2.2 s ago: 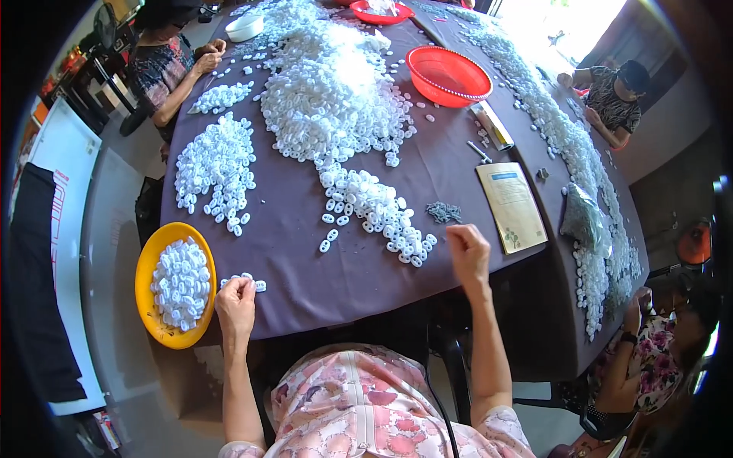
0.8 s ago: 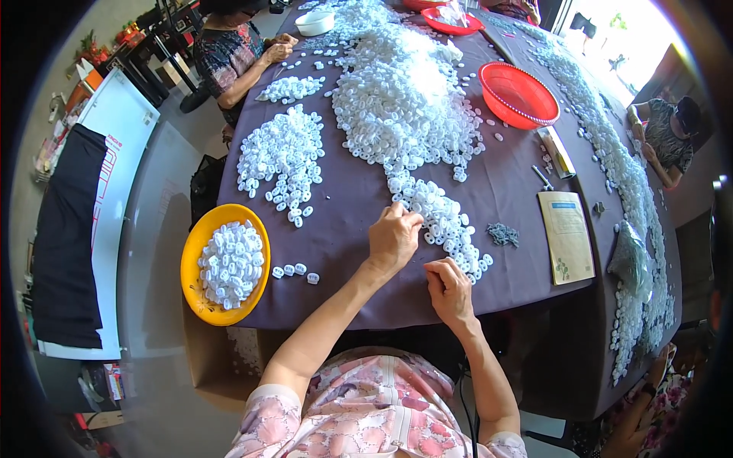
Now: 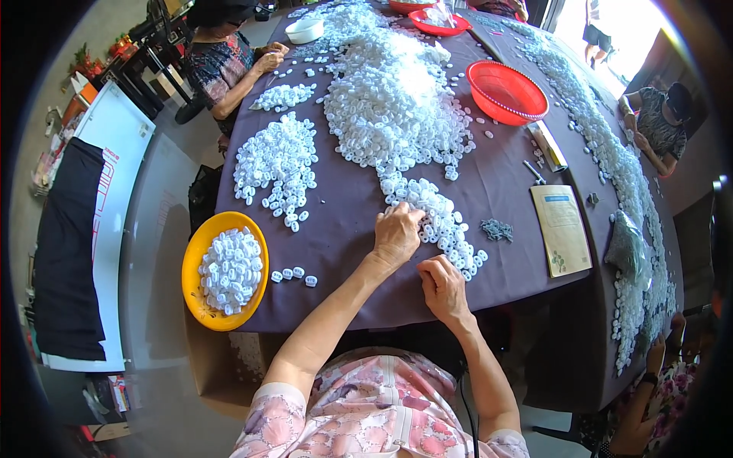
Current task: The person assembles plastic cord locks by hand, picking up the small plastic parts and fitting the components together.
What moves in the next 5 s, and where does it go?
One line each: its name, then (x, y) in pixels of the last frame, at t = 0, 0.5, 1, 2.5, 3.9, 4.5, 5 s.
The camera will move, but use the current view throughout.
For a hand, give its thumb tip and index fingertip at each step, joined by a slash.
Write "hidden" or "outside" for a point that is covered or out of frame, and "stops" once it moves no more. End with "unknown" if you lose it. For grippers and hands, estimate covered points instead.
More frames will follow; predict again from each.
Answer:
left hand: (417, 225)/(416, 220) (415, 234)/(416, 230) (406, 280)/(412, 278) (397, 282)/(396, 272) stops
right hand: (425, 272)/(424, 266) (427, 271)/(425, 266) (417, 272)/(416, 272) (408, 281)/(405, 274) (408, 283)/(400, 274) (461, 275)/(457, 268) (447, 279)/(449, 276)

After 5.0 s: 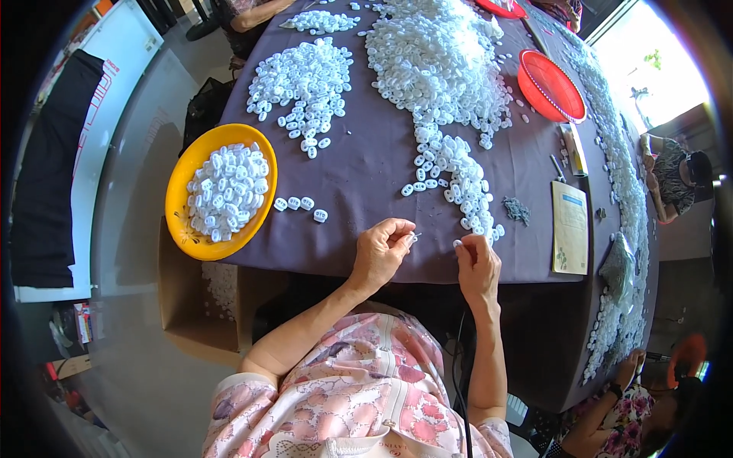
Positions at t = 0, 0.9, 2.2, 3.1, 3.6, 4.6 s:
white plastic cord lock cap: (457, 244) (432, 235) (420, 232) hidden hidden hidden
right hand: (462, 245)/(465, 242) (434, 233)/(429, 229) (422, 238)/(421, 227) (420, 239)/(418, 228) (421, 239)/(421, 231) (420, 241)/(420, 235)

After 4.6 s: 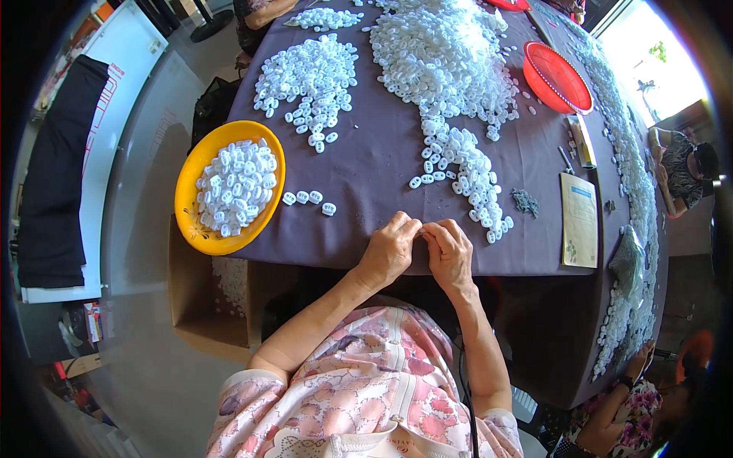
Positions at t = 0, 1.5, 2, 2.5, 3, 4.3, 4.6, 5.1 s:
white plastic cord lock body: hidden (419, 228) (420, 226) (420, 227) (343, 214) (337, 206) stops
left hand: (412, 232)/(419, 228) (414, 224)/(414, 223) (418, 222)/(414, 225) (417, 224)/(415, 228) (340, 211)/(335, 214) (446, 175)/(449, 174) (454, 172)/(454, 173) (463, 172)/(462, 169)
right hand: (428, 234)/(428, 228) (430, 234)/(427, 222) (424, 235)/(426, 217) (423, 236)/(425, 221) (500, 239)/(501, 235) (526, 216)/(527, 216) stops

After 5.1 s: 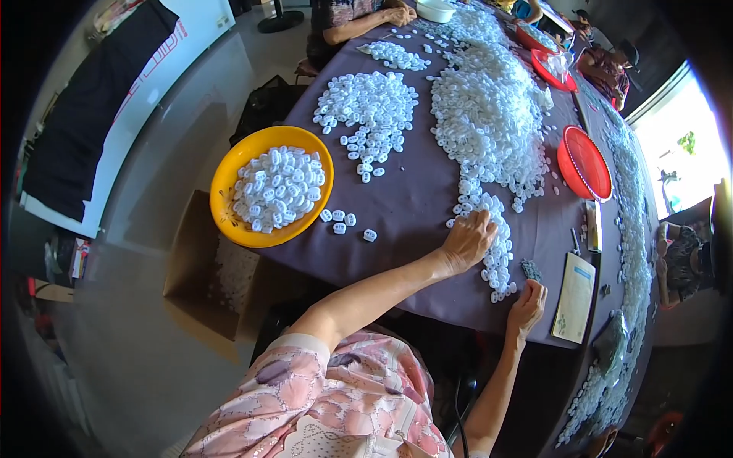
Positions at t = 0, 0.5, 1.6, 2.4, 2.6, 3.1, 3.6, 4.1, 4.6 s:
left hand: (485, 233)/(485, 230) (453, 270)/(455, 268) (441, 271)/(443, 277) stops
right hand: (529, 285)/(529, 282) (459, 281)/(458, 278) (452, 279)/(452, 272) (448, 280)/(450, 273) (448, 280)/(450, 274) (449, 280)/(451, 274) (450, 278)/(449, 279) (447, 279)/(445, 276) (464, 281)/(465, 275)

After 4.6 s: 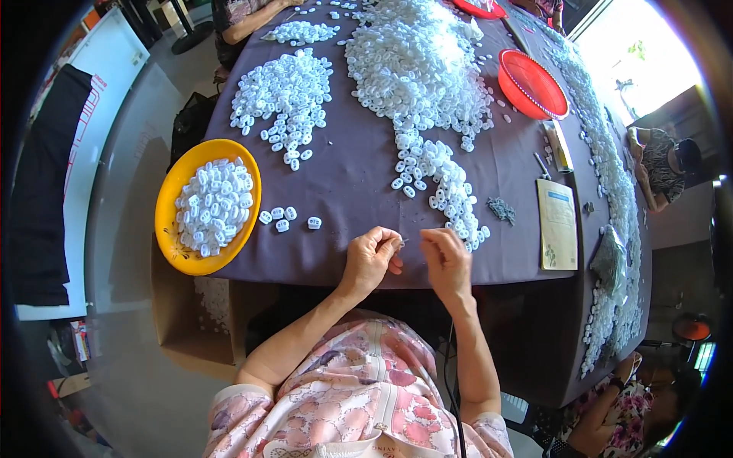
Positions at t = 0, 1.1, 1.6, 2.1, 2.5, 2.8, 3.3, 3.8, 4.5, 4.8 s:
right hand: (430, 241)/(429, 235) (436, 246)/(439, 221) (422, 245)/(430, 230) (421, 237)/(424, 231) (417, 238)/(413, 229) (432, 228)/(429, 218) (411, 244)/(407, 232) (416, 236)/(413, 230) (415, 231)/(408, 220) (414, 232)/(415, 227)

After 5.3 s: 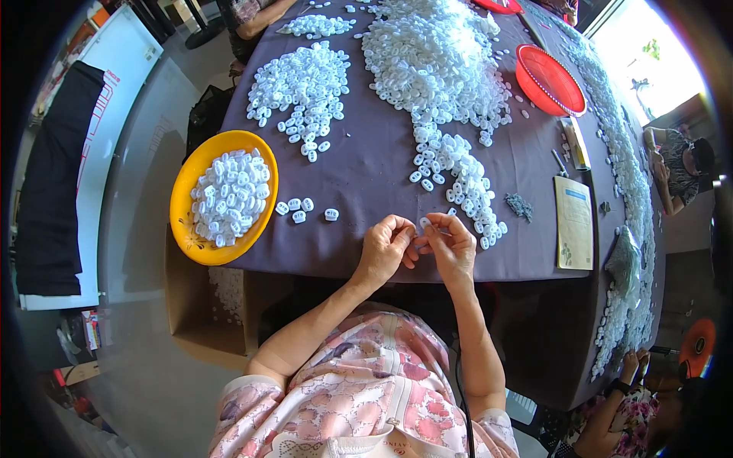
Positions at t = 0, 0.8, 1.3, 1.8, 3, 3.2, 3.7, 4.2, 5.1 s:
right hand: (427, 225)/(425, 218) (421, 232)/(422, 222) (425, 243)/(423, 235) stops

